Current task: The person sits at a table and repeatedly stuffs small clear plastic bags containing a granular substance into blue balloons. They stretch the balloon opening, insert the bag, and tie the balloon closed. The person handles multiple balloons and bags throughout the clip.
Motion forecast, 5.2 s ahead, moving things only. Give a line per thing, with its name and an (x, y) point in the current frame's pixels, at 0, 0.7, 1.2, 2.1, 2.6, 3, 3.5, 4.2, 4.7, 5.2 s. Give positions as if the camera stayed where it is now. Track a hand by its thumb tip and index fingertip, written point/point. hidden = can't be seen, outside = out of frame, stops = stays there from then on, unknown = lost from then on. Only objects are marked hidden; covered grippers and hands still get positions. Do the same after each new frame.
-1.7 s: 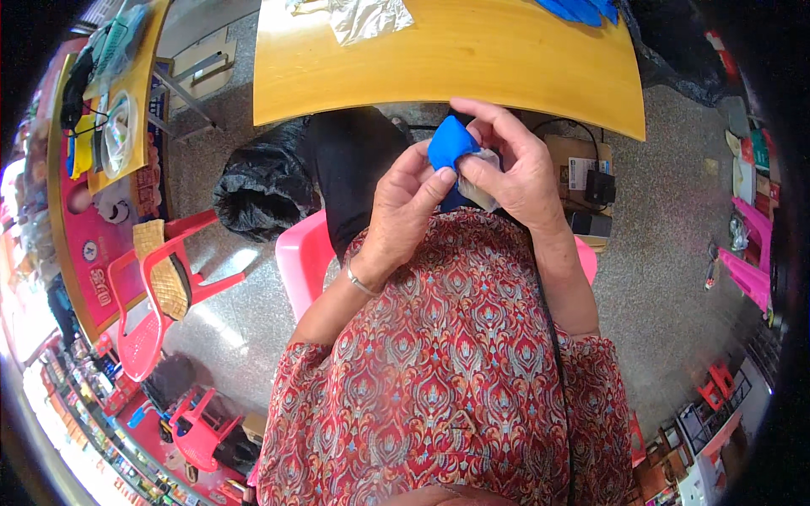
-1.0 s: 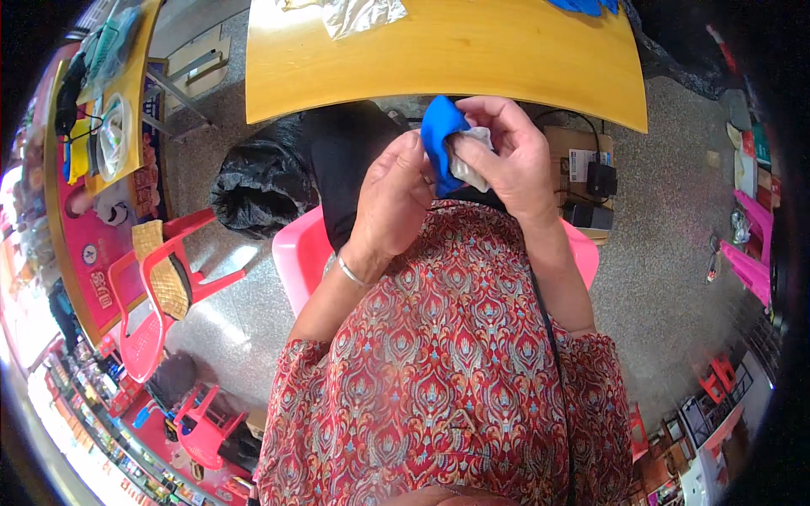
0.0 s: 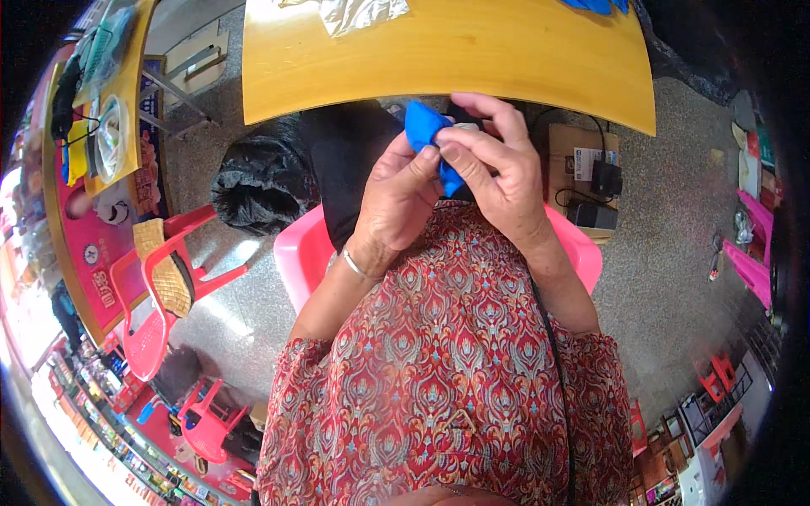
blue fish-shaped balloon: (428, 134) (427, 132) (422, 144) (400, 184) (377, 148) (382, 145) (381, 149) (377, 144) (383, 140) (382, 131)
small clear bag of granules: (463, 134) (450, 136) (440, 137) (432, 176) (409, 134) (429, 136) (427, 136) (430, 152) (436, 129) (445, 129)
left hand: (430, 146)/(441, 120) (411, 145)/(440, 107) (411, 136)/(437, 126) (335, 152)/(432, 167) (351, 140)/(375, 128) (376, 154)/(361, 117) (364, 152)/(352, 135) (367, 150)/(361, 138) (373, 169)/(369, 155) (355, 146)/(353, 127)
right hand: (442, 159)/(446, 124) (448, 158)/(449, 140) (449, 160)/(443, 109) (433, 177)/(422, 151) (408, 153)/(406, 109) (424, 155)/(424, 133) (426, 153)/(426, 127) (431, 170)/(420, 151) (431, 144)/(433, 124) (434, 159)/(424, 139)

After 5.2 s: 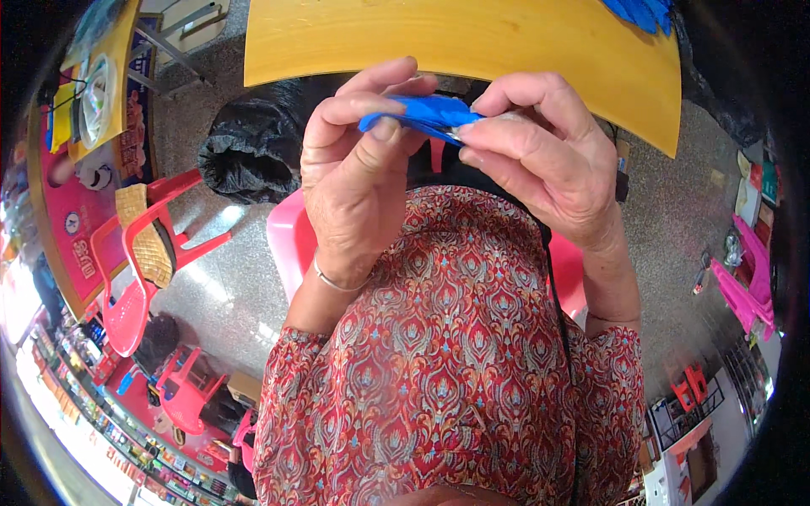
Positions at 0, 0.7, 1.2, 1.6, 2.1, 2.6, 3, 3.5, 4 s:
blue fish-shaped balloon: (424, 114) (425, 97) (414, 82) (431, 94) (418, 104) (408, 112) (402, 124) (396, 121) (399, 116)
small clear bag of granules: (494, 124) (465, 120) (446, 118) (450, 122) (455, 128) (444, 133) (444, 159) (433, 154) (416, 154)
left hand: (392, 128)/(392, 104) (405, 116)/(397, 76) (393, 101)/(440, 79) (450, 140)/(449, 104) (437, 141)/(445, 115) (444, 153)/(441, 117) (428, 153)/(441, 121) (420, 142)/(420, 108) (425, 144)/(417, 124)
right hand: (474, 153)/(472, 131) (449, 150)/(442, 106) (445, 141)/(440, 86) (461, 140)/(452, 93) (470, 153)/(451, 102) (471, 152)/(450, 116) (466, 146)/(465, 119) (445, 145)/(448, 130) (444, 148)/(449, 141)

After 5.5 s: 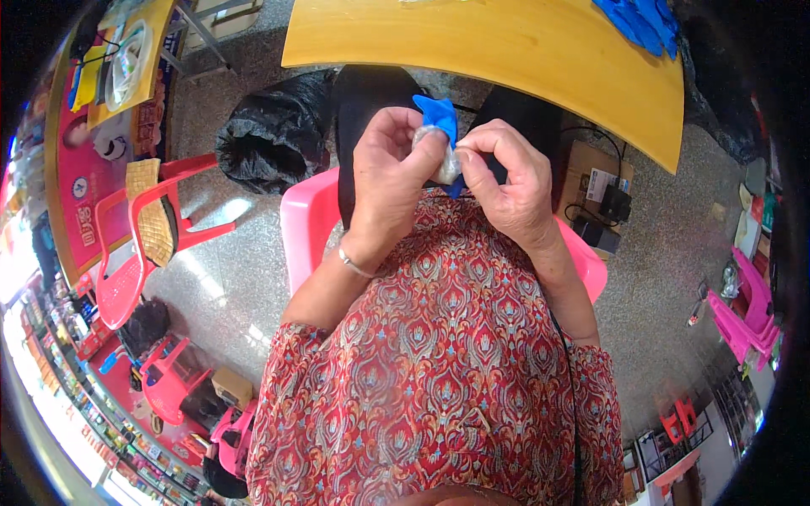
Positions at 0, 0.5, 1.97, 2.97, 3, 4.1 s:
blue fish-shaped balloon: (440, 123) (444, 112) (435, 96) (453, 76) (448, 73) (466, 85)
small clear bag of granules: (440, 157) (454, 142) (461, 105) hidden hidden hidden
left hand: (442, 132)/(428, 122) (445, 123)/(427, 114) (424, 98)/(459, 84) (453, 97)/(464, 70) (449, 94)/(461, 69) (479, 121)/(479, 96)
right hand: (464, 150)/(468, 147) (454, 155)/(465, 128) (460, 127)/(452, 98) (474, 119)/(475, 89) (473, 111)/(473, 85) (490, 95)/(491, 75)

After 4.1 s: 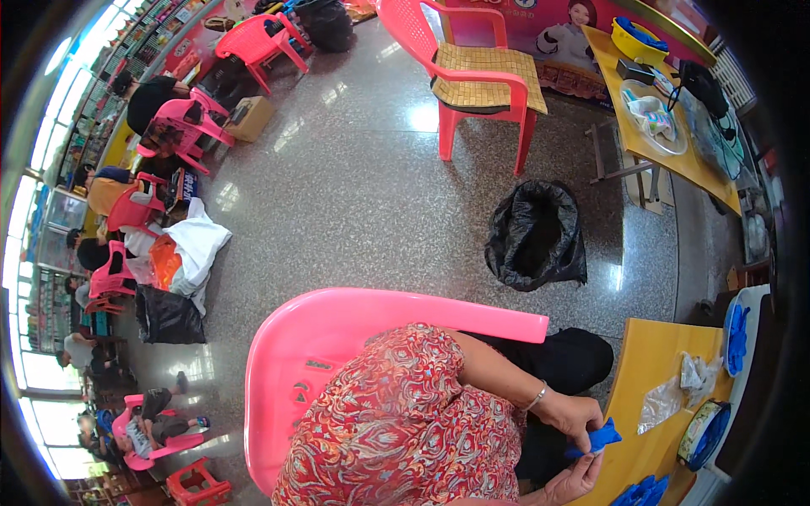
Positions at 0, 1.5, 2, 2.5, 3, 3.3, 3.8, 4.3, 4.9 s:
blue fish-shaped balloon: (599, 439) (603, 435) (621, 428) (625, 424) (607, 430) (599, 426) (598, 429) (603, 428) (602, 437)
small clear bag of granules: hidden (604, 444) (620, 438) (610, 437) (604, 444) (595, 438) (596, 443) (604, 439) (607, 445)
left hand: (585, 454)/(593, 447) (596, 447)/(601, 439) (617, 428)/(615, 424) (621, 425)/(618, 424) (612, 423)/(605, 425) (600, 428)/(592, 429) (618, 418)/(597, 434) (605, 438)/(606, 429) (603, 427)/(612, 422)
right hand: (592, 452)/(599, 446) (601, 443)/(604, 441) (612, 439)/(630, 442) (595, 436)/(619, 433) (597, 447)/(615, 435) (589, 440)/(604, 433) (577, 453)/(606, 443) (597, 443)/(614, 439) (599, 448)/(615, 445)

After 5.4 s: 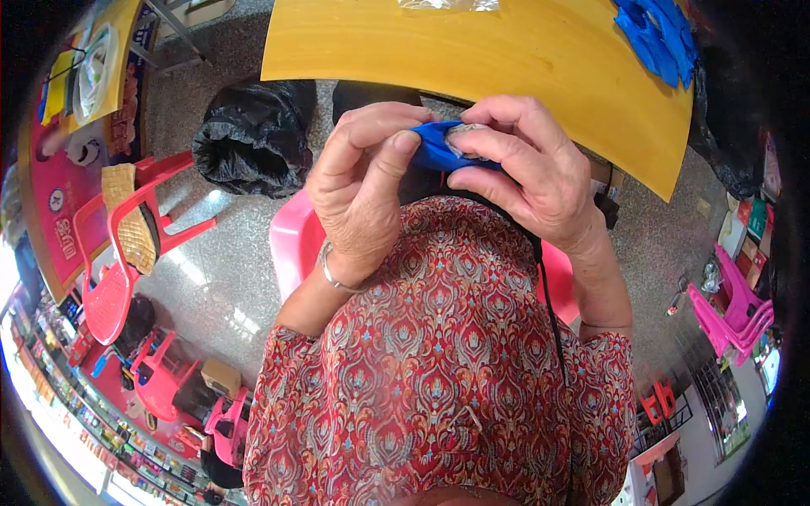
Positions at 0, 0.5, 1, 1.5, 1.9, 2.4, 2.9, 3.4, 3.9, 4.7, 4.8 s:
blue fish-shaped balloon: (438, 147) (444, 156) (434, 128) (447, 137) (454, 136) (454, 126) (465, 132) (456, 139) (492, 153) (481, 126) (488, 123)
small clear bag of granules: (463, 138) (471, 144) (470, 128) (472, 155) hidden hidden hidden (473, 132) (493, 136) (503, 136) (505, 136)
left hand: (410, 136)/(413, 128) (425, 155)/(418, 121) (416, 124)/(429, 82) (427, 143)/(444, 90) (450, 149)/(462, 99) (459, 139)/(456, 110) (466, 141)/(471, 98) (438, 138)/(449, 93) (462, 137)/(463, 94) (469, 122)/(453, 104) (477, 126)/(464, 100)
right hand: (461, 183)/(465, 141) (459, 194)/(458, 150) (463, 165)/(457, 127) (472, 173)/(478, 145) (477, 159)/(479, 133) (483, 158)/(489, 123) (477, 175)/(486, 129) (495, 168)/(505, 143) (533, 161)/(537, 154) (517, 148)/(523, 141) (532, 143)/(535, 133)

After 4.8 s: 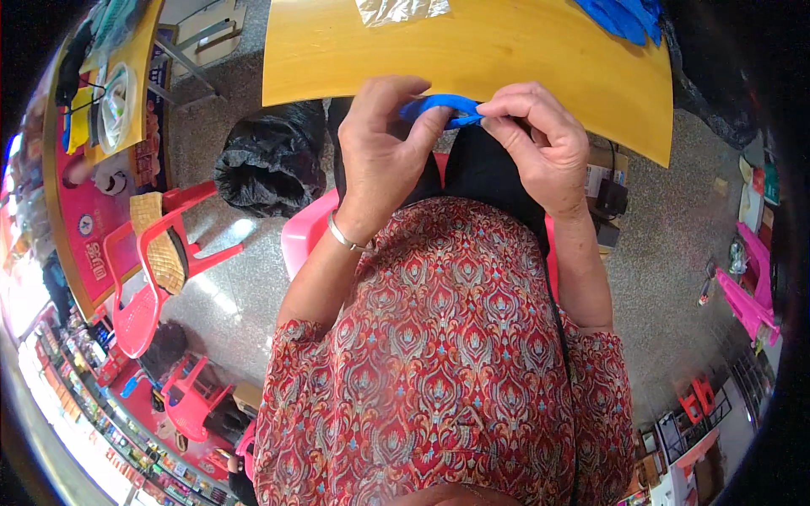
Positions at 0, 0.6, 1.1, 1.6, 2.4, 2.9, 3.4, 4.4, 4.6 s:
blue fish-shaped balloon: (449, 110) (465, 124) (455, 116) (451, 123) (435, 121) (442, 115) (462, 102) (507, 103) (509, 116)
left hand: (443, 116)/(426, 95) (429, 111)/(431, 103) (431, 120)/(415, 94) (436, 129)/(418, 95) (407, 105)/(421, 90) (434, 88)/(433, 75) (444, 87)/(473, 83) (469, 66)/(506, 69) (530, 128)/(515, 85)
right hand: (492, 119)/(490, 108) (491, 112)/(488, 95) (483, 126)/(482, 94) (464, 137)/(463, 100) (451, 157)/(465, 123) (450, 155)/(461, 126) (459, 148)/(467, 122) (544, 129)/(543, 103) (529, 90)/(519, 70)

